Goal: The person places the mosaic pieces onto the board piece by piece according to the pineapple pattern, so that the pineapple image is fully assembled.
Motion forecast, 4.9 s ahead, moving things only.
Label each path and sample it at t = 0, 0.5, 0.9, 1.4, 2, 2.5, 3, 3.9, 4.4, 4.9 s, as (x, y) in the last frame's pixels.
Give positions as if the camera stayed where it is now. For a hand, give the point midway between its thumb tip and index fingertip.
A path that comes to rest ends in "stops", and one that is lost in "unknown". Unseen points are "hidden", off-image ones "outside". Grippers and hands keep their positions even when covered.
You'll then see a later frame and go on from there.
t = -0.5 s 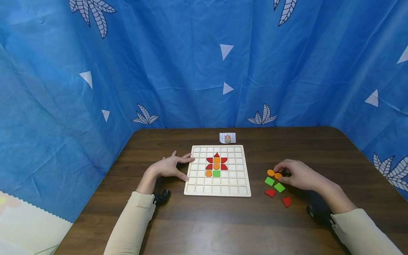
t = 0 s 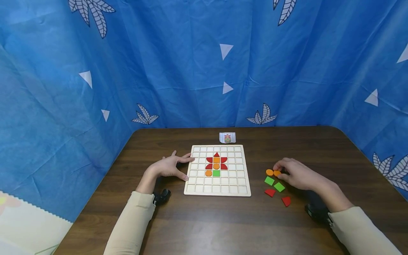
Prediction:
orange circle piece: (277, 174) (262, 168) (244, 166) (229, 172) (224, 173) stops
right hand: (276, 176) (261, 170) (244, 169) (227, 175) (222, 176) (224, 175) (236, 174) (277, 178) (287, 181) (287, 181)

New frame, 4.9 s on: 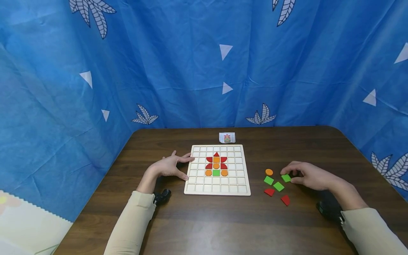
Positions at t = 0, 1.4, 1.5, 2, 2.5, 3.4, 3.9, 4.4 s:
green square piece: (286, 178) (246, 164) (241, 165) (219, 170) (210, 177) stops
right hand: (286, 180) (247, 167) (241, 168) (220, 172) (209, 179) (208, 182) (224, 180) (256, 174)

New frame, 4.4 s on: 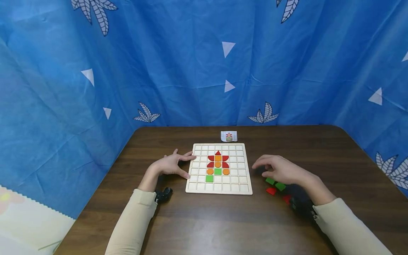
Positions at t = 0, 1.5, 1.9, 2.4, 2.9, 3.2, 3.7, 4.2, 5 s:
orange circle piece: hidden (268, 169) (256, 167) (232, 172) (220, 178) stops
right hand: (258, 174) (268, 171) (256, 170) (232, 175) (221, 180) (219, 180) (220, 180) (236, 181) (277, 184)

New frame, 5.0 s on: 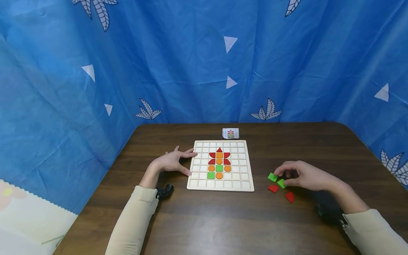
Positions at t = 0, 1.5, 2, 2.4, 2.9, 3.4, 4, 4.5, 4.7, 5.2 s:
green square piece: (282, 183) (283, 184) (272, 176) (251, 171) (232, 176) (228, 176) stops
right hand: (279, 182) (285, 186) (274, 180) (254, 173) (236, 176) (232, 178) (244, 175) (267, 187) (272, 192) (267, 192)

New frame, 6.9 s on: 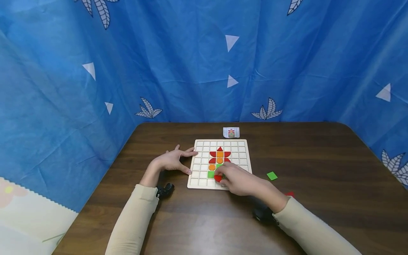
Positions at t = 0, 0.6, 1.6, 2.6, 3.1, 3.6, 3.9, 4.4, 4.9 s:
green square piece: (272, 176) (272, 176) hidden (272, 176) (269, 174) (249, 172) (233, 177) (222, 181) (219, 182)
right hand: (218, 182) (210, 186) (239, 180) (271, 180) (268, 176) (249, 175) (233, 179) (222, 183) (220, 187)

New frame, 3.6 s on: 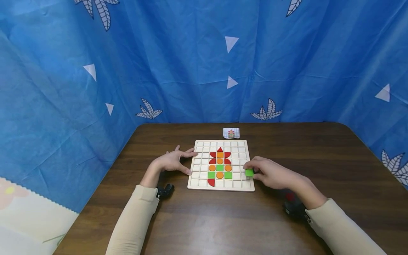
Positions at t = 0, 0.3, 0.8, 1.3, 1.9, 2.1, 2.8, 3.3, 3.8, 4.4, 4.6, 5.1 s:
green square piece: (249, 172) (233, 177) (222, 182) stops
red quarter-circle piece: (290, 197) (290, 197) (290, 197) (290, 197) (290, 197) (290, 197) (290, 196) (289, 196) (280, 190) (253, 178) (248, 177) hidden
right hand: (249, 175) (233, 180) (222, 184) (220, 187) (224, 186) (232, 187) (270, 196) (286, 202) (277, 195) (251, 183) (245, 181) unknown

